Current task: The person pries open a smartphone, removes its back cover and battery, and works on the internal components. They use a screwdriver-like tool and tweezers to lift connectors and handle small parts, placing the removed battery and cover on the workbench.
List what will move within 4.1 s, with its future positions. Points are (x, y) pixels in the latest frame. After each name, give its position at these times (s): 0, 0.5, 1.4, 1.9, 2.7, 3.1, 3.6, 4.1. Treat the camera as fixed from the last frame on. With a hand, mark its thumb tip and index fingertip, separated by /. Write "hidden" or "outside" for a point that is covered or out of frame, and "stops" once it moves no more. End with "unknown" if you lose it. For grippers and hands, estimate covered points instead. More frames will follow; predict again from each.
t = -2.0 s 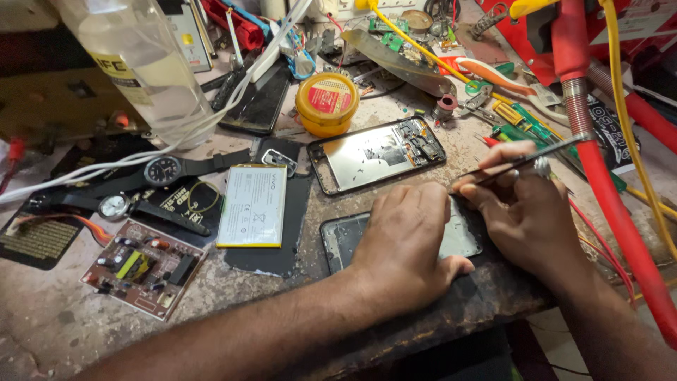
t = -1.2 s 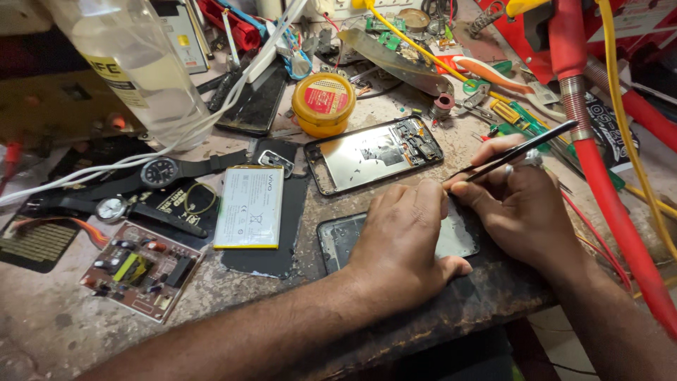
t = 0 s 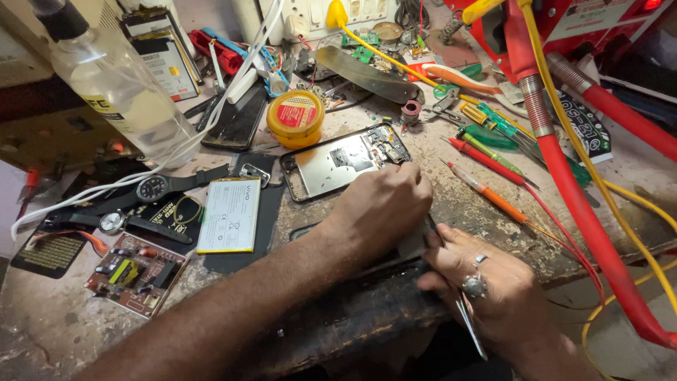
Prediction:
grey and black phone frame: (370, 243) (374, 239) (376, 228) (381, 231) (379, 248) (378, 246) (381, 250) (387, 249)
metal tweezers: (463, 307) (457, 284) (526, 286) (507, 279) (537, 275) (571, 262) (543, 208) (539, 231)
left hand: (408, 199)/(407, 191) (379, 197)/(374, 185) (441, 266)/(402, 186) (432, 269)/(410, 212) (422, 293)/(424, 224) (424, 290)/(418, 223) (436, 299)/(419, 228) (441, 298)/(425, 227)
right hand: (425, 277)/(437, 254) (420, 261)/(430, 243) (468, 252)/(471, 241) (460, 256)/(459, 248) (495, 253)/(494, 235) (512, 268)/(508, 241) (485, 229)/(506, 193) (485, 249)/(499, 223)

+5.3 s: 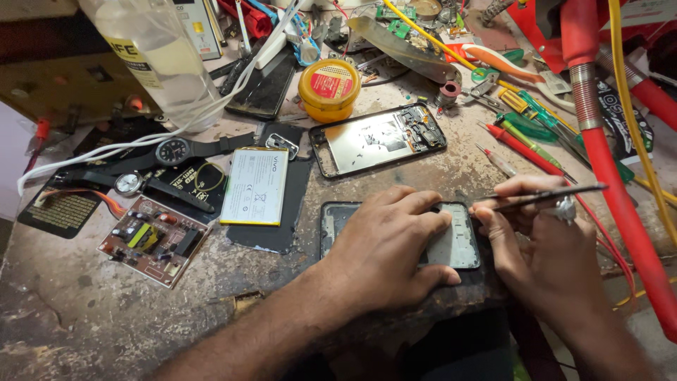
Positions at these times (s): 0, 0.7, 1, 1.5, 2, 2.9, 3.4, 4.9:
grey and black phone frame: (399, 235) (395, 233) (388, 233) (433, 247) (467, 230) (459, 208) (464, 208) (468, 209)
metal tweezers: (540, 197) (555, 206) (586, 218) (609, 253) (617, 294) (625, 285) (616, 251) (574, 166)
left hand: (454, 287)/(443, 220) (444, 278)/(466, 206) (439, 278)/(461, 242) (436, 312)/(502, 259) (421, 274)/(479, 260) (464, 298)/(470, 244) (466, 296)/(478, 246) (471, 294)/(478, 245)
right hand: (486, 218)/(504, 196) (501, 240)/(514, 211) (514, 236)/(536, 212) (545, 258)/(579, 237) (547, 279)/(593, 262) (537, 282)/(580, 259) (533, 261)/(562, 240) (513, 189)/(531, 169)

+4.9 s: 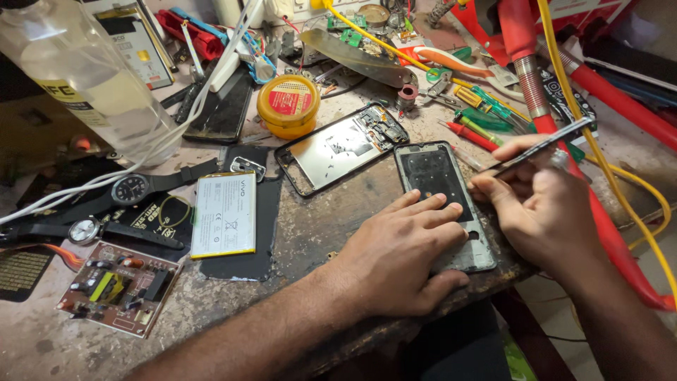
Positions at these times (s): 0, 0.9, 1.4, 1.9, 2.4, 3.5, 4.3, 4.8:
metal tweezers: (534, 150) (569, 223) (533, 174) (566, 217) (543, 218) (519, 189) (596, 251) (591, 228)
left hand: (458, 287)/(458, 237) (457, 287)/(459, 239) (459, 286)/(461, 239) (463, 287)/(464, 240) (462, 288)/(465, 239) (459, 291)/(462, 242) (463, 292)/(475, 242) (464, 293)/(474, 242)
right hand: (483, 179)/(497, 158) (510, 240)/(525, 215) (500, 203)/(504, 180) (514, 233)/(529, 210) (497, 222)/(512, 199) (484, 191)/(496, 177) (538, 265)/(563, 233) (526, 251)/(540, 226)

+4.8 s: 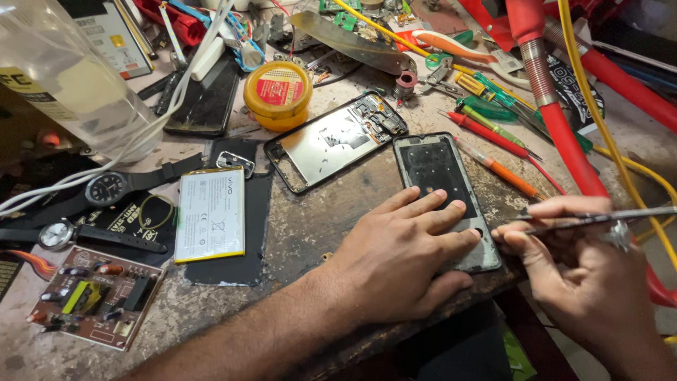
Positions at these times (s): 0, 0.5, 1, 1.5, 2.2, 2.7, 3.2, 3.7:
metal tweezers: (592, 219) (535, 152) (550, 159) (551, 181) (543, 182) (537, 145) (542, 144) (589, 131)
left hand: (463, 288)/(474, 235) (465, 285)/(474, 234) (467, 284)/(474, 234) (469, 284)/(476, 233) (468, 283)/(475, 233) (470, 282)/(475, 232) (476, 281)/(479, 230) (468, 284)/(474, 234)
right hand: (525, 243)/(540, 218) (491, 183)/(497, 165) (492, 183)/(509, 166) (504, 202)/(519, 179) (497, 191)/(512, 174) (485, 167)/(498, 149) (491, 161)/(506, 143) (512, 155)/(542, 131)

